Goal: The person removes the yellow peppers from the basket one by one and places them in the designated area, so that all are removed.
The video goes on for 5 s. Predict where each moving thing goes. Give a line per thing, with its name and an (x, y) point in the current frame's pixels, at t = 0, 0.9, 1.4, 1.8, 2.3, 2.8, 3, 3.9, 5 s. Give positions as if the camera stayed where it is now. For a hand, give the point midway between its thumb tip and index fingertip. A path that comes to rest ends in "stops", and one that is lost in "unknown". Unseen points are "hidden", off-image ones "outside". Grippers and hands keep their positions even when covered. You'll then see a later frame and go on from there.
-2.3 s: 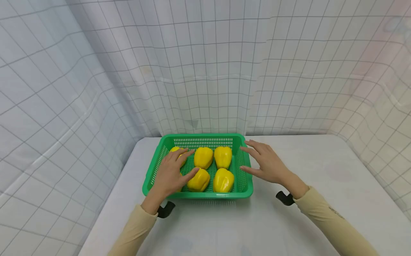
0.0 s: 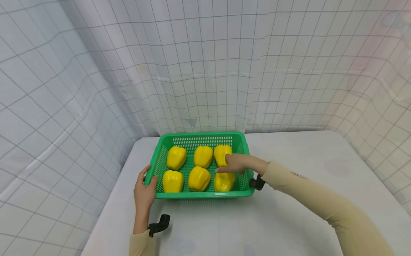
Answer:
yellow bell pepper: (225, 181) (225, 181) (225, 179) (224, 177) (224, 172) (227, 167) (228, 164) (240, 145) (259, 140)
right hand: (215, 168) (212, 172) (212, 173) (211, 170) (213, 163) (217, 158) (219, 155) (236, 137) (252, 133)

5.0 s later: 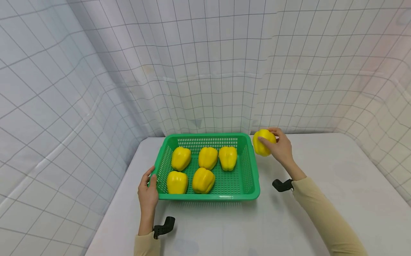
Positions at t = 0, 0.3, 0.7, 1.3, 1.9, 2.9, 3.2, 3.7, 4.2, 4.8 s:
yellow bell pepper: (265, 142) (266, 146) (265, 149) (266, 152) (266, 154) stops
right hand: (258, 134) (258, 137) (257, 141) (257, 144) (257, 146) (256, 147) (256, 147) (256, 147) (257, 147) (260, 144)

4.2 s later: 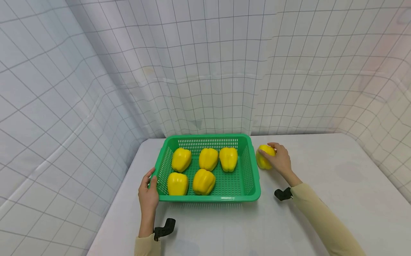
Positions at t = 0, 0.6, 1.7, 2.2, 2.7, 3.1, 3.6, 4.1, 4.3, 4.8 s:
right hand: (258, 147) (261, 145) (253, 139) (245, 141) (237, 146) (232, 150) (227, 150) (223, 150) stops

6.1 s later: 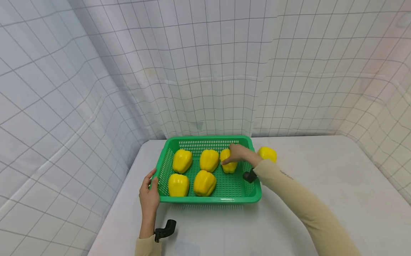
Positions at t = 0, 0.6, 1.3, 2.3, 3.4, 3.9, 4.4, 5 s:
yellow bell pepper: (229, 161) (229, 161) (229, 161) (228, 162) (227, 154) (229, 150) (232, 146) (244, 142)
right hand: (219, 154) (219, 154) (220, 155) (219, 154) (220, 148) (221, 144) (224, 140) (237, 135)

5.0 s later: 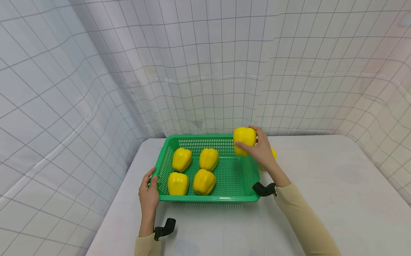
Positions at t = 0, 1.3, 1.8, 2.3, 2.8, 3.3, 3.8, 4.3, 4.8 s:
yellow bell pepper: (244, 141) (284, 144) (289, 148) (289, 152) (288, 155) stops
right hand: (236, 134) (279, 139) (284, 142) (285, 146) (284, 150) stops

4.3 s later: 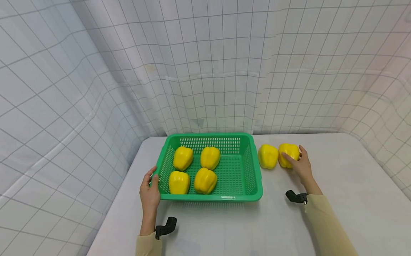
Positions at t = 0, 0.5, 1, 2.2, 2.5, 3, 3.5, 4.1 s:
right hand: (286, 149) (287, 149) (290, 145) (269, 143) (259, 148) (240, 159) (225, 164) (209, 166)

